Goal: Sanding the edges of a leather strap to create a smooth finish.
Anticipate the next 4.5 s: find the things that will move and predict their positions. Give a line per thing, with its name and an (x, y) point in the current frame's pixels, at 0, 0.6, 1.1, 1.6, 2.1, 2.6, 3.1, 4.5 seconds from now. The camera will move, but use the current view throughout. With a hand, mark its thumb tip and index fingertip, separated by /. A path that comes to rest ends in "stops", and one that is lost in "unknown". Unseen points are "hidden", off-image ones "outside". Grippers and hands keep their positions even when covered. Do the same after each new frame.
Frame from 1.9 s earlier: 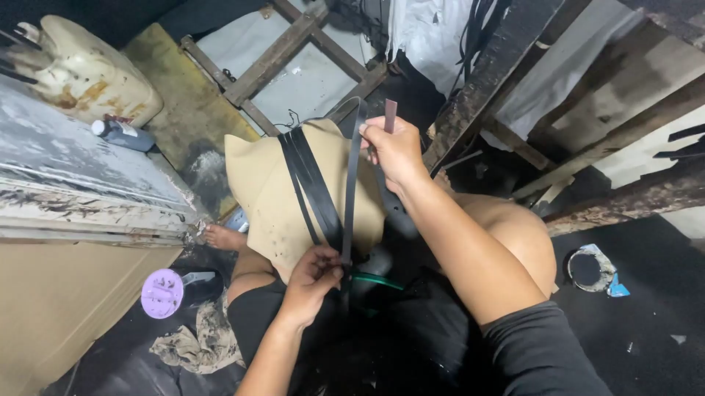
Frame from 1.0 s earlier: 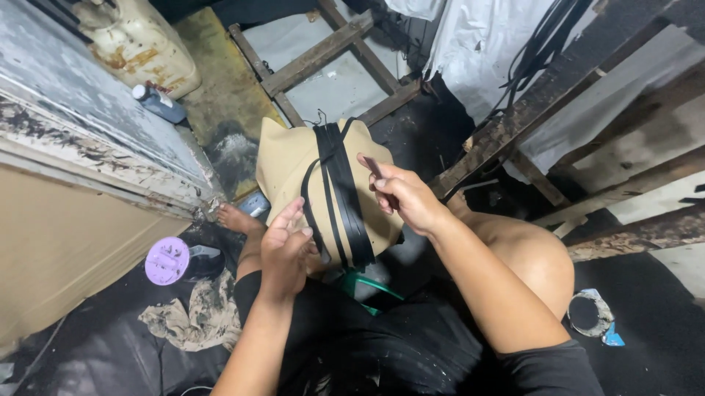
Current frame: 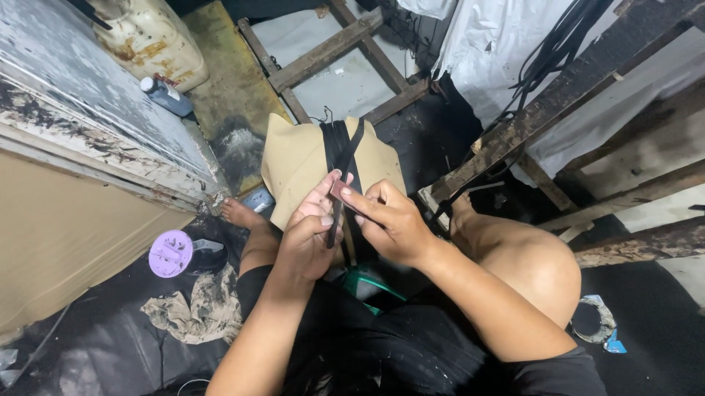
long black leather strap: (346, 160) (350, 167) (350, 177) (356, 176) (357, 180) (351, 182) (343, 185) (348, 190)
reddish-brown sandpaper piece: (347, 197) (348, 199) (341, 214) (341, 222) (333, 246) (350, 197) (336, 215) (345, 216)
left hand: (332, 221)/(336, 173) (327, 234)/(344, 176) (335, 226)/(347, 171) (333, 240)/(350, 181) (333, 245)/(348, 190) (337, 223)/(344, 203) (332, 231)/(336, 191) (329, 250)/(338, 201)
right hand: (360, 211)/(345, 192) (375, 219)/(350, 202) (370, 228)/(342, 215) (372, 235)/(344, 224) (355, 251)/(333, 249) (367, 216)/(350, 197) (338, 208)/(364, 236) (339, 203)/(371, 230)

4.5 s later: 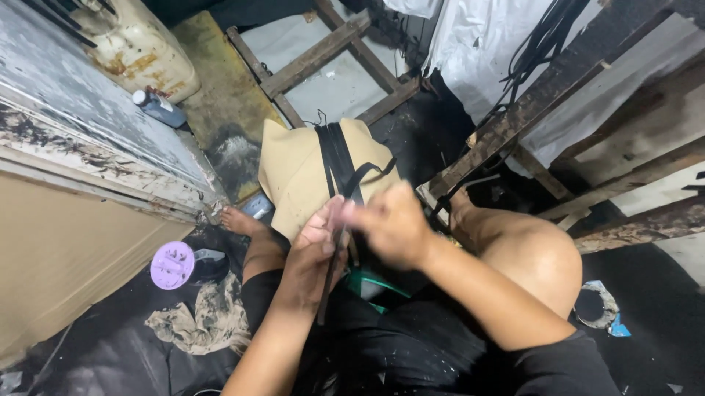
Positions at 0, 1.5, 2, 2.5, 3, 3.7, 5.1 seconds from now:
long black leather strap: (349, 189) (343, 197) (338, 206) (333, 228) (333, 241) (337, 231) (344, 235)
reddish-brown sandpaper piece: (347, 215) (339, 222) (327, 245) (343, 203) (331, 232) (347, 194) (341, 206)
left hand: (333, 250)/(339, 201) (329, 246)/(336, 193) (328, 243)/(334, 196) (331, 247)/(338, 199) (330, 240)/(334, 198) (333, 250)/(337, 201) (333, 228)/(335, 215)
right hand: (340, 202)/(374, 227) (347, 229)/(343, 226) (326, 240)/(356, 255) (359, 218)/(344, 202) (349, 229)/(331, 226) (341, 207)/(349, 212) (361, 216)/(344, 201)

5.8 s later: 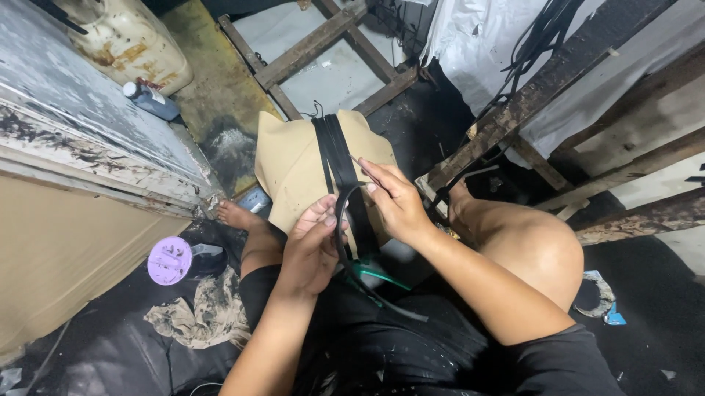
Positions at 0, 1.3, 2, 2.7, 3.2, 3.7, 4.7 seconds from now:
long black leather strap: (339, 215) (334, 229) (328, 238) (331, 246) (351, 232) (349, 235) (334, 233)
reddish-brown sandpaper piece: (362, 169) (346, 199) (336, 211) (337, 222) (351, 167) (349, 175) (341, 186)
left hand: (332, 218)/(334, 199) (329, 244)/(340, 194) (329, 238)/(333, 186) (329, 245)/(334, 195) (336, 231)/(349, 211) (346, 231)/(356, 195) (330, 239)/(334, 190)
right hand: (370, 185)/(363, 160) (354, 222)/(334, 210) (326, 214)/(337, 220) (344, 206)/(346, 204) (370, 182)/(355, 161) (374, 191)/(355, 173) (367, 204)/(345, 186)

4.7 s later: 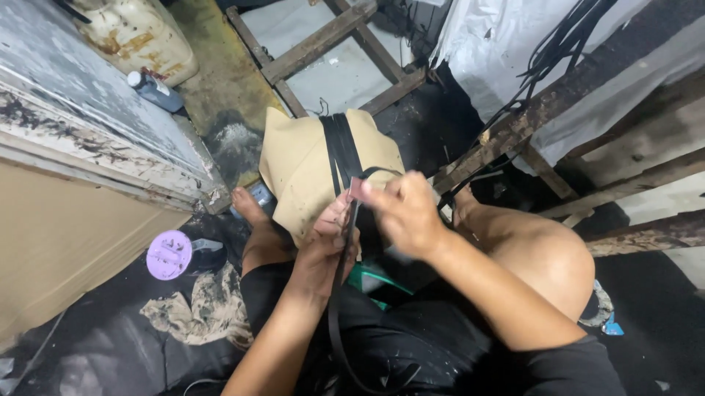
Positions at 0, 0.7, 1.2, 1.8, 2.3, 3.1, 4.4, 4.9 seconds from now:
long black leather strap: (348, 236) (345, 254) (344, 238) (352, 237) (346, 242) (339, 234) (346, 230) (345, 232)
reddish-brown sandpaper piece: (359, 189) (350, 235) (355, 196) (362, 198) (363, 209) (343, 247) (343, 249) (341, 244)
left hand: (345, 243)/(349, 193) (349, 226)/(345, 187) (348, 243)/(351, 191) (348, 246)/(353, 199) (349, 240)/(347, 190) (339, 243)/(340, 190) (334, 243)/(347, 189) (344, 228)/(349, 192)
right hand: (385, 209)/(363, 190) (362, 235)/(346, 232) (383, 209)/(362, 194) (384, 204)/(367, 193) (373, 257)/(340, 252) (368, 257)/(339, 245) (365, 257)/(336, 248) (376, 211)/(358, 202)

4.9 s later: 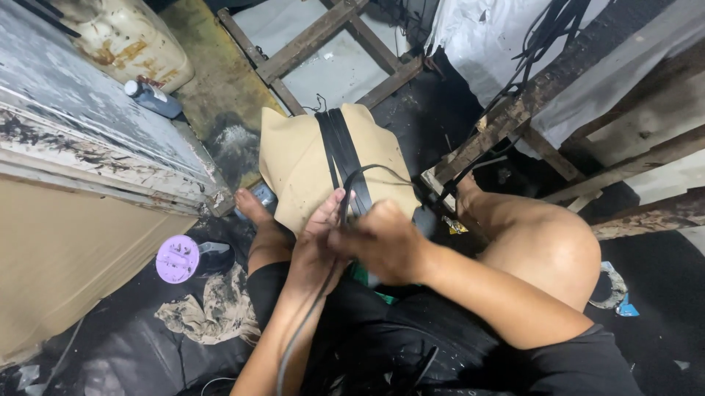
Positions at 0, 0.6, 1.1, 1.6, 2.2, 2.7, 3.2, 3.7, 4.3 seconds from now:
long black leather strap: (339, 229) (334, 245) (339, 245) (337, 250) (339, 253) (336, 258) (337, 246) (344, 246) (334, 254)
reddish-brown sandpaper piece: (336, 241) (342, 234) (348, 199) (338, 219) (336, 212) (336, 246) (346, 196) (348, 196) (343, 231)
left hand: (337, 225)/(342, 189) (338, 246)/(338, 191) (337, 246)/(336, 194) (332, 242)/(329, 190) (336, 252)/(336, 196) (338, 233)/(336, 187) (335, 245)/(342, 191) (337, 230)/(341, 207) (334, 245)/(337, 194)
right hand: (370, 206)/(350, 198) (348, 235)/(333, 234) (374, 203)/(350, 192) (353, 220)/(328, 222) (338, 206)/(347, 224) (368, 212)/(344, 195) (370, 208)/(351, 191) (371, 205)/(351, 190) (350, 216)/(357, 216)

